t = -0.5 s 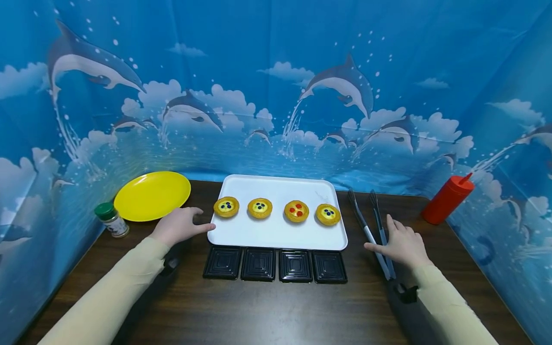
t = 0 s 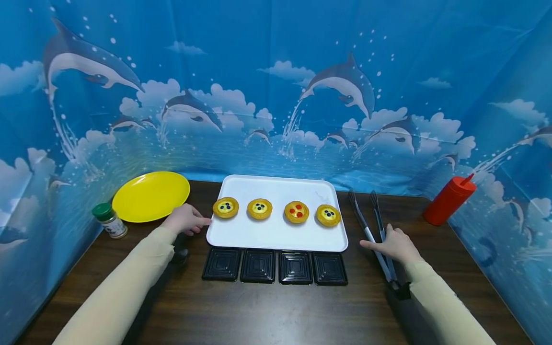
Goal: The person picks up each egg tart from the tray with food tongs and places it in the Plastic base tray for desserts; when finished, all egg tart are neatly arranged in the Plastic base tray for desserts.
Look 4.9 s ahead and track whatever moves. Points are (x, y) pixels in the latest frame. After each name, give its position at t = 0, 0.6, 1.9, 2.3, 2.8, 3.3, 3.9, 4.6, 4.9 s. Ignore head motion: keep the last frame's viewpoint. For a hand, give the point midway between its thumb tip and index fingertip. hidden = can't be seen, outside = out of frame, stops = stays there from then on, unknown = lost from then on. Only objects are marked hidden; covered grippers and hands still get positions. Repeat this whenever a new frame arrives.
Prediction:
metal food tongs: (374, 234) (375, 233) (385, 227) (390, 228) (396, 227) (385, 236) (371, 243) (359, 233) (357, 232)
right hand: (372, 236) (369, 237) (384, 241) (393, 241) (402, 243) (391, 251) (379, 254) (366, 246) (364, 245)

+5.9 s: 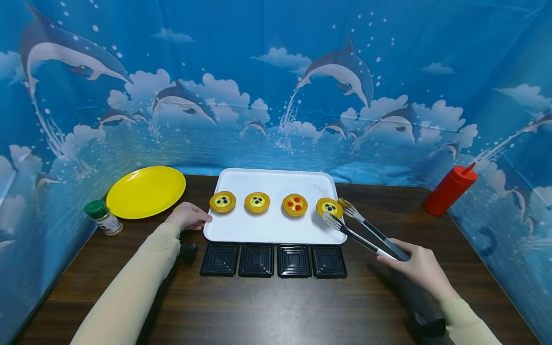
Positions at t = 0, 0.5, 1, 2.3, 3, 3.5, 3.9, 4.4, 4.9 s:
metal food tongs: (368, 235) (380, 252) (385, 269) (379, 281) (380, 274) (372, 255) (361, 239) (346, 228) (337, 223)
egg tart with blueberries: (329, 209) (335, 224) (334, 244) (329, 257) stops
right hand: (379, 248) (393, 263) (399, 282) (393, 293) (395, 286) (386, 266) (373, 251) (357, 239) (348, 233)

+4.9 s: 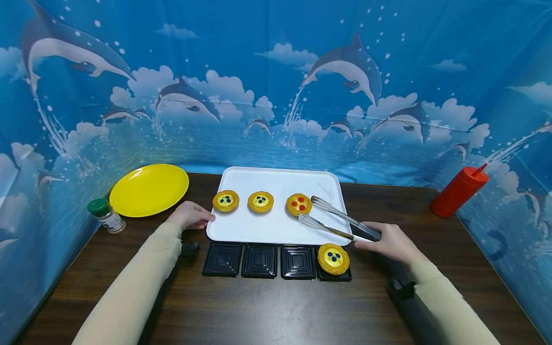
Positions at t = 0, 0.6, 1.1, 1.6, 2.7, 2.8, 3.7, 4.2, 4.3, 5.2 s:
metal food tongs: (342, 224) (335, 219) (333, 219) (338, 223) (349, 253) (350, 257) (348, 269) (346, 269) (347, 269) (351, 264)
egg tart with red berries: (298, 205) (298, 204) (297, 204) (300, 208) (303, 234) (302, 238) (300, 252) (298, 253) stops
right hand: (353, 235) (344, 230) (343, 229) (349, 234) (362, 263) (362, 267) (362, 278) (361, 277) (361, 277) (364, 273)

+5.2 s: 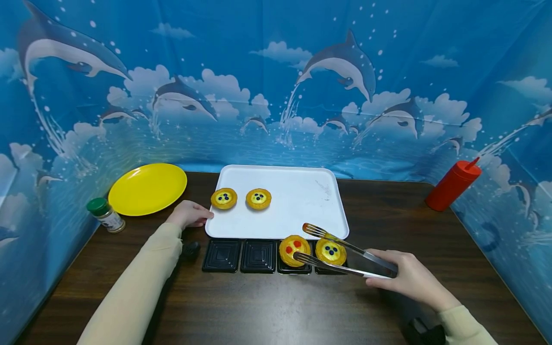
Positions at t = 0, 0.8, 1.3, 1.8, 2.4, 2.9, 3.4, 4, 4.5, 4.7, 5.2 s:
metal food tongs: (348, 258) (331, 230) (318, 214) (309, 209) (298, 204) (293, 202) (292, 202) (298, 205) (307, 224) (308, 231) (305, 244)
egg tart with blueberries: (259, 199) (259, 199) (259, 199) (259, 199) (259, 199) (257, 197) (256, 196) (260, 196) (264, 213) (264, 221) (259, 235)
right hand: (360, 266) (342, 238) (329, 222) (318, 216) (308, 211) (302, 208) (302, 208) (310, 213) (319, 232) (321, 238) (318, 250)

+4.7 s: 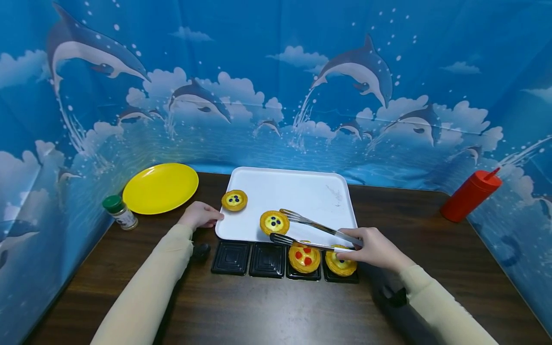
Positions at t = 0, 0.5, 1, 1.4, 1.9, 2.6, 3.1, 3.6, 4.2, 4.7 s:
metal food tongs: (319, 236) (316, 249) (314, 257) (315, 259) (315, 260) (315, 262) (316, 260) (318, 254) (308, 235) (300, 217)
egg tart with blueberries: (274, 224) (269, 238) (265, 248) (268, 251) (268, 252) stops
right hand: (332, 244) (329, 256) (327, 263) (329, 266) (330, 266) (330, 267) (332, 265) (334, 260) (323, 242) (312, 224)

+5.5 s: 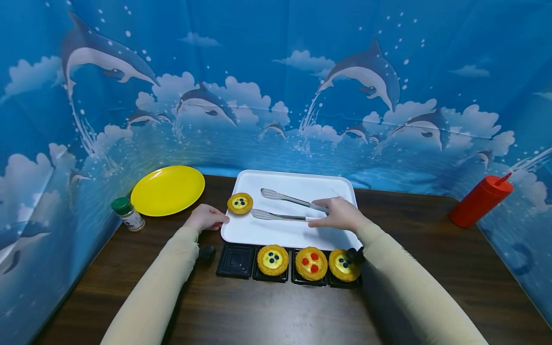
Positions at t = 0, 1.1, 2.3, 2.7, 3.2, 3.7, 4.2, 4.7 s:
metal food tongs: (293, 209) (286, 207) (275, 207) (280, 209) (284, 224) (282, 238) (281, 253) (282, 256)
egg tart with blueberries: (240, 203) (240, 203) (239, 203) (243, 203) (242, 215) (237, 233) (234, 248) (236, 251)
right hand: (304, 215) (296, 211) (286, 212) (292, 215) (297, 230) (298, 244) (297, 257) (297, 260)

